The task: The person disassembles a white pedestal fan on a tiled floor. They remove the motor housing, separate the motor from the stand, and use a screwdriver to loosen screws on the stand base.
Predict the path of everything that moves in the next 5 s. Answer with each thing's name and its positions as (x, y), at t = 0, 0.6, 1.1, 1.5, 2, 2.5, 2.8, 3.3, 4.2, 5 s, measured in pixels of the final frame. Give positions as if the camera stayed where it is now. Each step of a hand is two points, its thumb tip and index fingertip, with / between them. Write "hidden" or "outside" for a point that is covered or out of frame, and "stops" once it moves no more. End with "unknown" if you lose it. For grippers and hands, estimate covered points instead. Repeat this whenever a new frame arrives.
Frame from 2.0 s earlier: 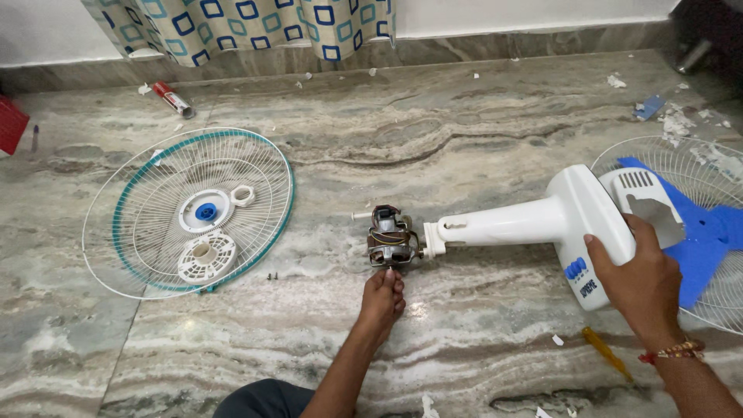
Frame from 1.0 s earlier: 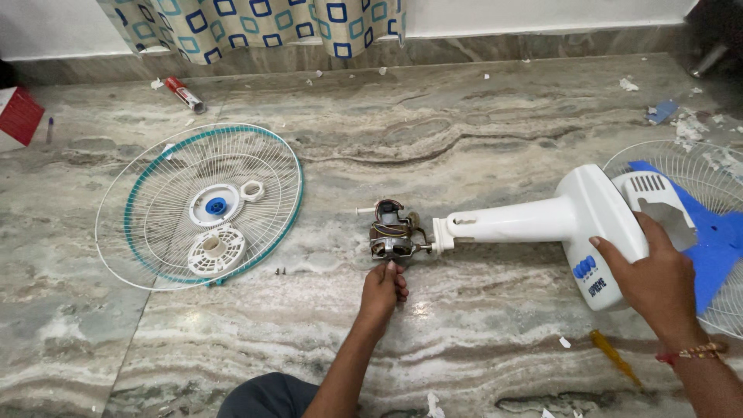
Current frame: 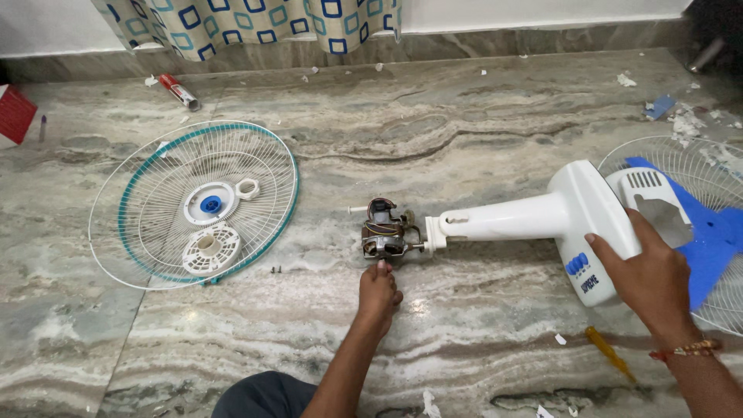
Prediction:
metal fan motor: (383, 232) (383, 235) (369, 234) (373, 231) (367, 230) (362, 230) (363, 225) (349, 190) (338, 173) (341, 175)
white fan stand with base: (555, 218) (558, 221) (560, 220) (560, 221) (561, 220) (562, 220) (564, 219) (559, 215) (559, 214) (540, 225)
left hand: (381, 261)/(391, 270) (381, 263)/(390, 274) (374, 272)/(374, 266) (367, 259)/(377, 269) (365, 257)/(375, 267) (361, 256)/(372, 269) (361, 249)/(370, 264) (347, 211)/(350, 222) (333, 202)/(335, 213) (399, 289)/(387, 280)
right hand: (591, 244)/(625, 215) (592, 246)/(625, 217) (593, 243)/(629, 213) (594, 244)/(628, 215) (595, 245)/(629, 216) (595, 244)/(630, 215) (594, 244)/(629, 212) (589, 238)/(622, 208) (590, 239)/(622, 209) (571, 257)/(602, 217)

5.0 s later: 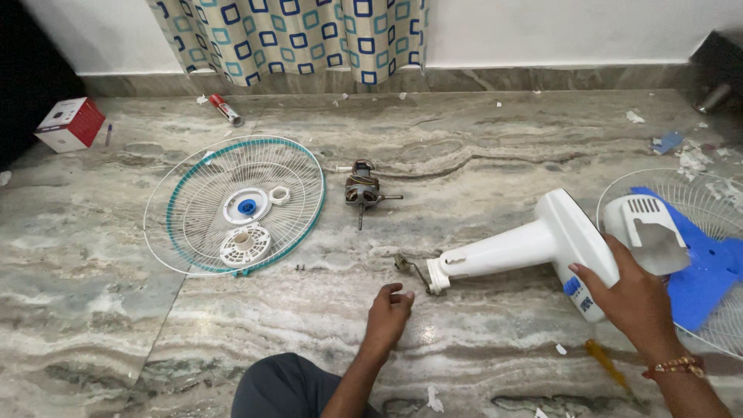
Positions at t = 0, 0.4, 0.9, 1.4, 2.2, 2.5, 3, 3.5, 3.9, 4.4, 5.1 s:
left hand: (411, 294)/(400, 286) (420, 297)/(413, 286) (423, 285)/(414, 269) (451, 310)/(427, 257) (444, 302)/(434, 267) (441, 303)/(433, 268) (446, 304)/(439, 264) (447, 299)/(420, 251) (433, 297)/(418, 294) (432, 289)/(423, 272) (435, 292)/(402, 263)
right hand: (573, 272)/(603, 237) (603, 268)/(633, 233) (594, 294)/(599, 269) (527, 349)/(521, 321) (520, 370)/(514, 342) (543, 311)/(545, 286) (595, 279)/(634, 248) (592, 276)/(623, 254) (590, 272)/(621, 252) (603, 269)/(631, 252) (586, 279)/(614, 251)

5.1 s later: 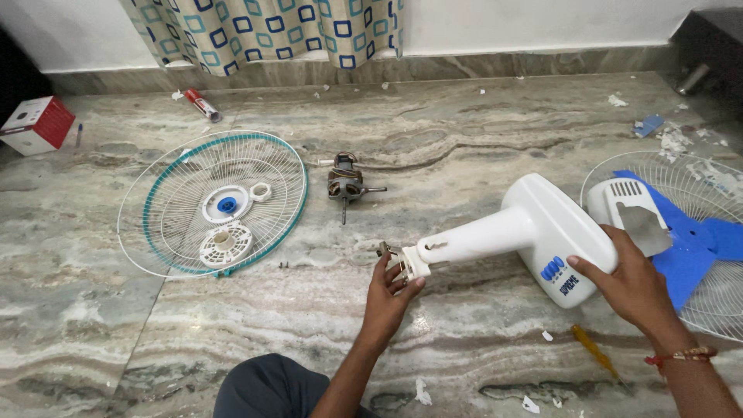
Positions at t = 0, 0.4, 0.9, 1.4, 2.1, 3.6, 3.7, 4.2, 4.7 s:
white fan stand with base: (522, 229) (522, 229) (521, 229) (520, 230) (509, 233) (511, 252) (513, 252) (525, 265) (546, 276)
left hand: (421, 280)/(388, 252) (418, 280)/(393, 258) (420, 281)/(397, 250) (418, 280)/(396, 254) (402, 255)/(381, 223) (410, 281)/(386, 255) (415, 283)/(389, 253) (433, 283)/(407, 251) (422, 269)/(407, 244)
right hand: (570, 262)/(597, 233) (567, 262)/(596, 233) (565, 264)/(594, 234) (561, 269)/(593, 240) (558, 276)/(572, 258) (465, 291)/(468, 250) (459, 282)/(464, 246) (449, 265)/(452, 248) (442, 258)/(450, 247)

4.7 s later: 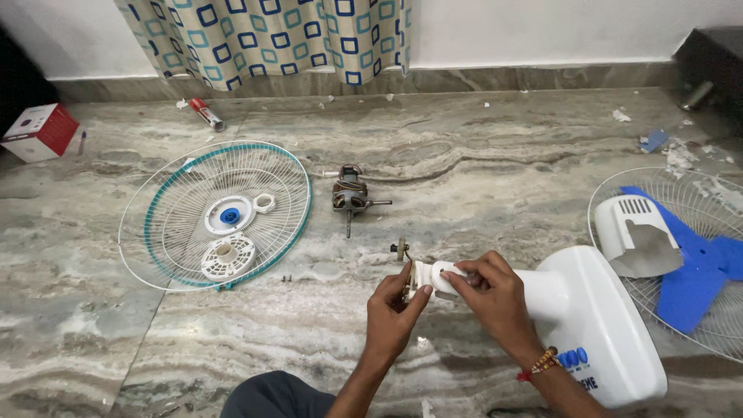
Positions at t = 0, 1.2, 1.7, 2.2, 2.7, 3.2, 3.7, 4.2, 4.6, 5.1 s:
white fan stand with base: (555, 300) (556, 305) (558, 301) (531, 295) (528, 248) stops
left hand: (428, 290)/(412, 263) (426, 290)/(415, 266) (428, 294)/(416, 271) (406, 280)/(400, 266) (434, 312)/(429, 301) (436, 327)/(414, 338) (382, 286)/(411, 283) (421, 306)/(433, 291) (451, 346)/(441, 310) (440, 336)/(436, 323)
right hand: (448, 279)/(456, 267) (464, 282)/(450, 269) (468, 286)/(452, 276) (490, 311)/(478, 263) (501, 296)/(477, 256) (488, 315)/(475, 264) (494, 313)/(479, 264) (493, 311)/(484, 263) stops

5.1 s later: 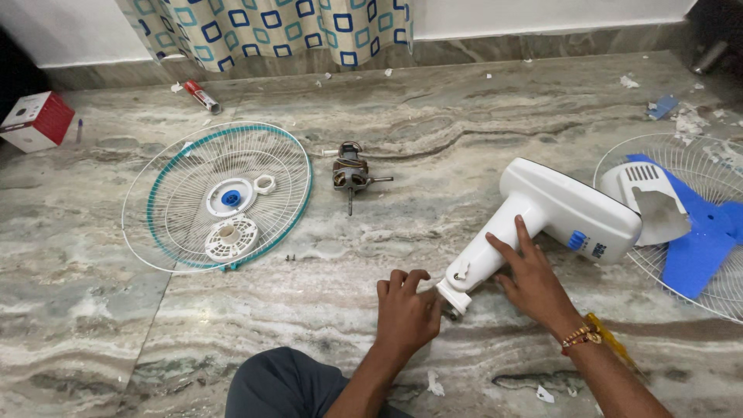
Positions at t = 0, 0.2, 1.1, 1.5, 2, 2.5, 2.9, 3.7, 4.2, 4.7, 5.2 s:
left hand: (441, 306)/(437, 294) (454, 322)/(449, 295) (462, 341)/(450, 302) (459, 346)/(444, 301) (464, 336)/(446, 301) (461, 345)/(448, 301) (461, 343)/(447, 318) (473, 317)/(445, 266) (471, 311)/(451, 265) stops
right hand: (497, 281)/(487, 235) (496, 280)/(487, 234) (497, 279)/(489, 233) (498, 280)/(489, 233) (502, 280)/(491, 233) (501, 280)/(490, 230) (501, 280)/(490, 232) (505, 260)/(505, 235) (462, 274)/(472, 262) (478, 278)/(460, 259) (477, 263)/(480, 242)

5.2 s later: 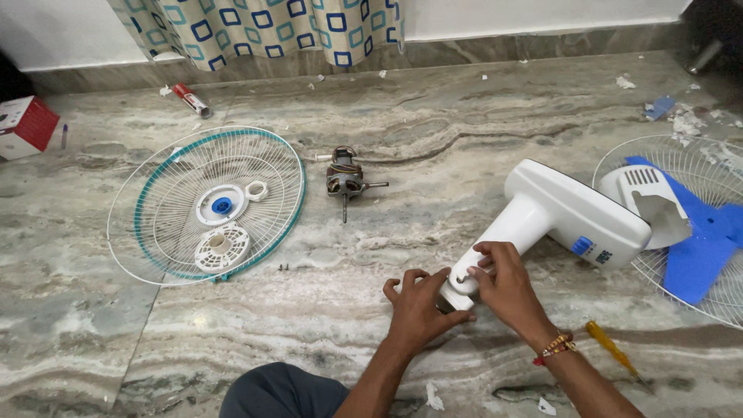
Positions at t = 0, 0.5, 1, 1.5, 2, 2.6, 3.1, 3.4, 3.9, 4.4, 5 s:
left hand: (473, 323)/(447, 272) (470, 323)/(446, 274) (467, 318)/(445, 272) (451, 306)/(437, 263) (444, 307)/(436, 261) (445, 305)/(432, 261) (447, 305)/(429, 253) (444, 293)/(434, 251) (438, 287)/(430, 249) (443, 293)/(429, 253) (445, 295)/(429, 246)
right hand: (473, 272)/(476, 249) (455, 279)/(478, 266) (461, 279)/(462, 258) (454, 278)/(457, 252) (443, 276)/(454, 255) (458, 275)/(445, 257) (449, 278)/(445, 248) (445, 275)/(444, 244) (439, 273)/(440, 252) (446, 256)/(454, 237) (461, 251)/(451, 232)

